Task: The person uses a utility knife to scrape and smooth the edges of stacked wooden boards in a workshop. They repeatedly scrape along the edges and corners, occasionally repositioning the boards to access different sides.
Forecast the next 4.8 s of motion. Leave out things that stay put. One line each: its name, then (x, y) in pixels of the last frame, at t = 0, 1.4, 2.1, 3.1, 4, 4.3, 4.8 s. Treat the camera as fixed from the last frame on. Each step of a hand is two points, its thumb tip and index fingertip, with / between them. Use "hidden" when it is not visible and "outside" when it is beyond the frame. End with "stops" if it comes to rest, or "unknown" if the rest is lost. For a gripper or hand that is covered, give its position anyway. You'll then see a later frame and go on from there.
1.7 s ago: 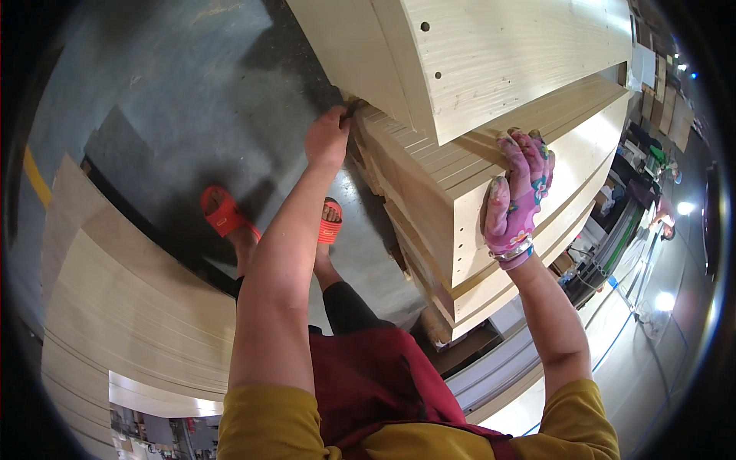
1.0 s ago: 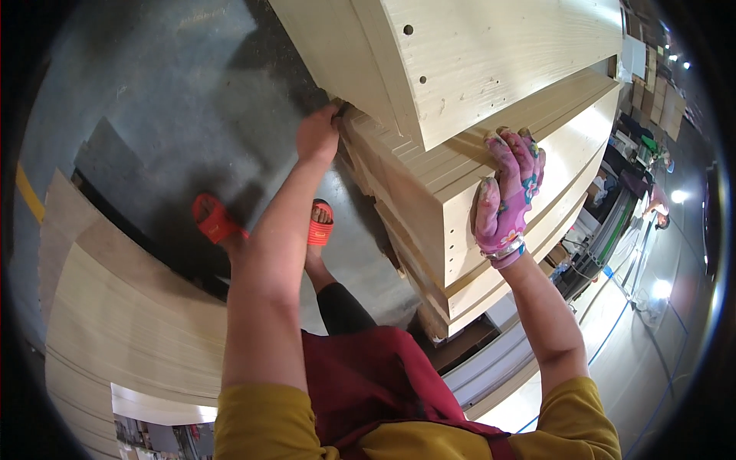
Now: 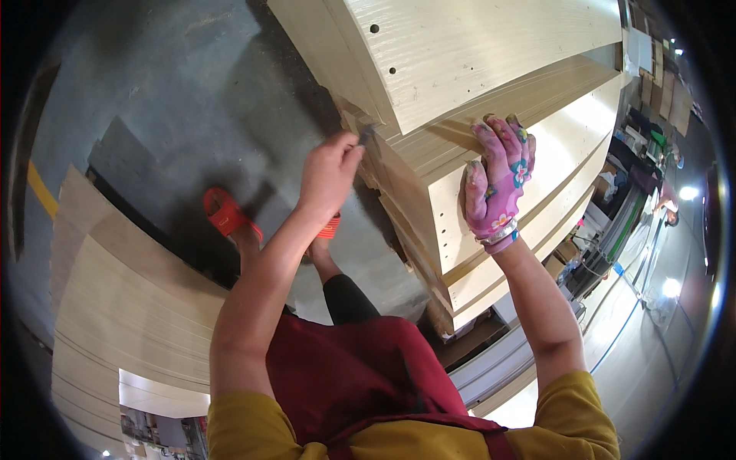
metal utility knife blade: (365, 137) (367, 136) (397, 162) (396, 182) (397, 169) (359, 137) (374, 135)
left hand: (359, 148)/(354, 147) (367, 144)/(362, 138) (387, 169)/(382, 164) (393, 190)/(390, 184) (392, 178)/(384, 176) (362, 136)/(352, 133) (368, 139)/(364, 136)
right hand: (470, 164)/(478, 128) (467, 162)/(478, 125) (480, 158)/(486, 125) (475, 160)/(482, 128) (477, 161)/(484, 129) (480, 158)/(485, 126) (488, 160)/(492, 130)

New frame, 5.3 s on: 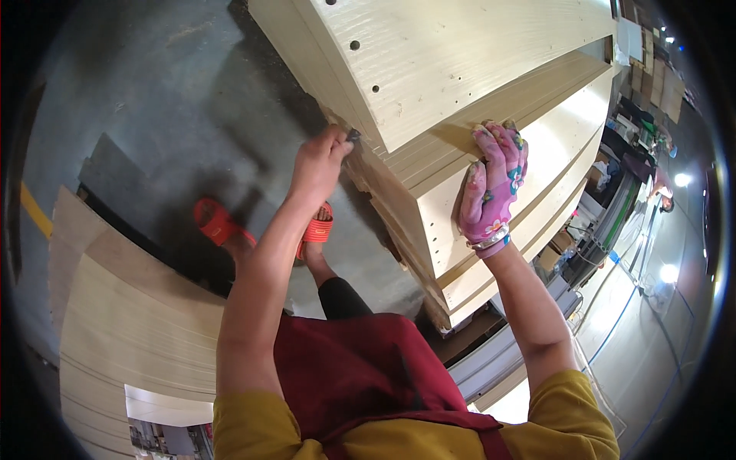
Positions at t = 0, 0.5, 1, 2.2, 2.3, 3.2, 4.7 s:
metal utility knife blade: (351, 139) (332, 123) (316, 120) (340, 137) (358, 142) (304, 257) (481, 437)
left hand: (347, 144)/(340, 140) (331, 129)/(326, 124) (318, 125)/(314, 125) (345, 150)/(339, 152) (357, 149)/(351, 150) (312, 275)/(308, 266) (486, 439)/(491, 429)
right hand: (474, 167)/(479, 133) (476, 170)/(481, 132) (479, 167)/(483, 132) (473, 165)/(477, 132) (470, 164)/(474, 131) (445, 166)/(455, 134) (478, 435)/(477, 433)

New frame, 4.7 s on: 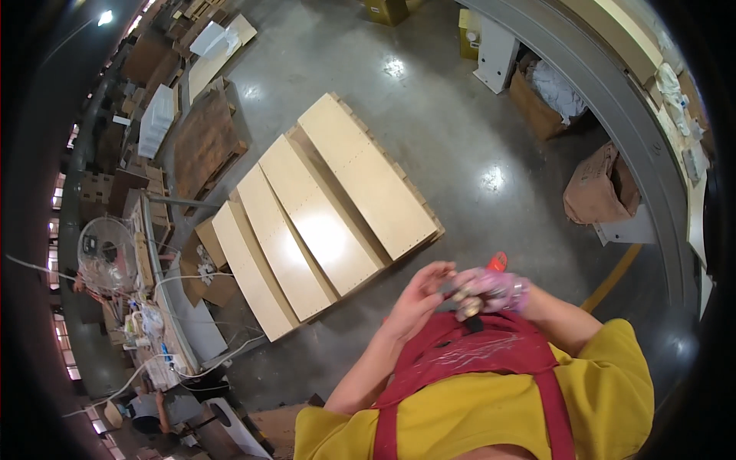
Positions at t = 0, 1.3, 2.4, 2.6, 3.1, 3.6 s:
metal utility knife blade: (449, 294) (507, 53) outside outside (282, 35) (263, 69)
left hand: (443, 295)/(445, 272) (376, 96)/(377, 105) (352, 73)/(356, 74) (364, 61)/(369, 61) (346, 66)/(352, 66) (322, 56)/(326, 54)
right hand: (466, 287)/(458, 290) (511, 56)/(514, 56) outside outside (283, 32)/(286, 31) (264, 65)/(266, 65)

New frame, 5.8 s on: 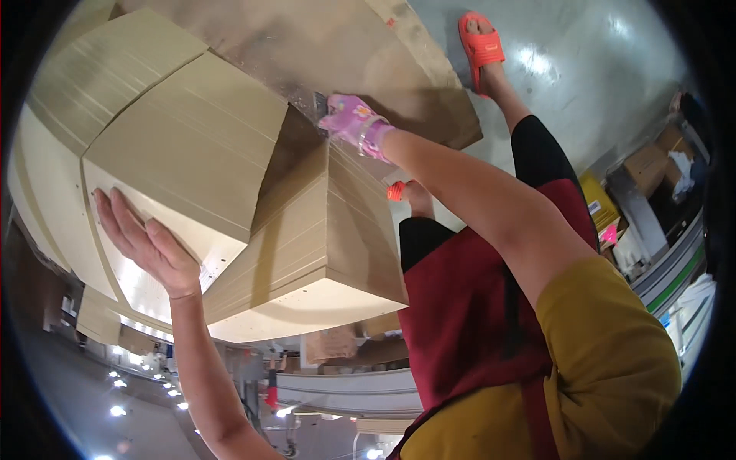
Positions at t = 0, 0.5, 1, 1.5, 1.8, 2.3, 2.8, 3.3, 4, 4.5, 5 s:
metal utility knife blade: (321, 107) (289, 99) (285, 102) (285, 103) (279, 110) (282, 108) (266, 134) (266, 152) (256, 163) (280, 146) (244, 226)
right hand: (322, 122)/(324, 118) (292, 123)/(294, 126) (283, 127)/(283, 115) (281, 119)/(285, 121) (289, 124)/(286, 119) (285, 122)/(287, 121) (273, 147)/(279, 147) (276, 155)/(277, 157) (266, 177)/(268, 175) (275, 169)/(279, 170) (249, 237)/(260, 233)

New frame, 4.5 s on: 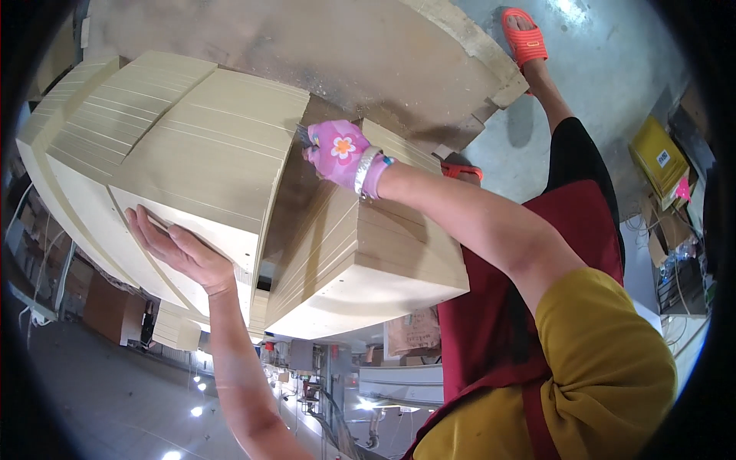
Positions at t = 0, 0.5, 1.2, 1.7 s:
metal utility knife blade: (302, 135) (266, 218) (292, 209) (414, 83)
left hand: (173, 226)/(135, 205) (172, 230)/(140, 205) (169, 230)/(136, 207) (258, 229)/(237, 203)
right hand: (302, 159)/(307, 158) (276, 229)/(288, 224) (296, 236)/(317, 234) (411, 165)/(408, 171)

